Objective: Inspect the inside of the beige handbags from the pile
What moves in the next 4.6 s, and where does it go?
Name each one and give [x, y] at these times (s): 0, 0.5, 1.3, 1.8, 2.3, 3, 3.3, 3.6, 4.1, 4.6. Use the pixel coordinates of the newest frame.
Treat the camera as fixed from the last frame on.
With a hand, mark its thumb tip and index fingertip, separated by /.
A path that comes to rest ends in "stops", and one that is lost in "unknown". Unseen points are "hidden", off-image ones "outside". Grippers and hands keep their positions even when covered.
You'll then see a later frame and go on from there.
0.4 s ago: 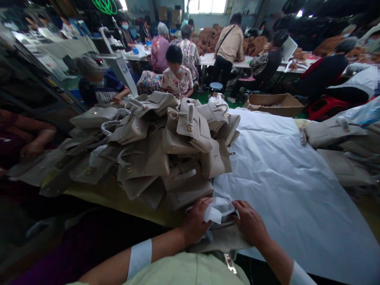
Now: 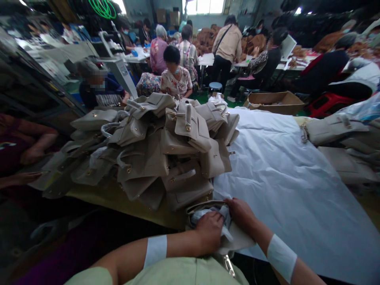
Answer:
beige handbag: [221, 227] [217, 227] [218, 226] [215, 230] [213, 232] [210, 228] [205, 226] [205, 231] [206, 228] [207, 231]
white stuffing paper: [214, 217] [223, 217] [218, 217] [208, 218] [208, 218] [208, 218] hidden hidden hidden hidden
left hand: [223, 234]/[223, 219] [226, 225]/[225, 216] [211, 224]/[211, 223] [200, 230]/[202, 229] [196, 228]/[196, 229] [202, 212]/[202, 210] unknown
right hand: [230, 206]/[223, 205] [228, 212]/[220, 207] [227, 214]/[219, 203] [228, 213]/[219, 208] [219, 212]/[216, 208] [214, 215]/[208, 211] [198, 226]/[199, 212] [197, 234]/[197, 222] [202, 235]/[205, 229] [187, 234]/[190, 225]

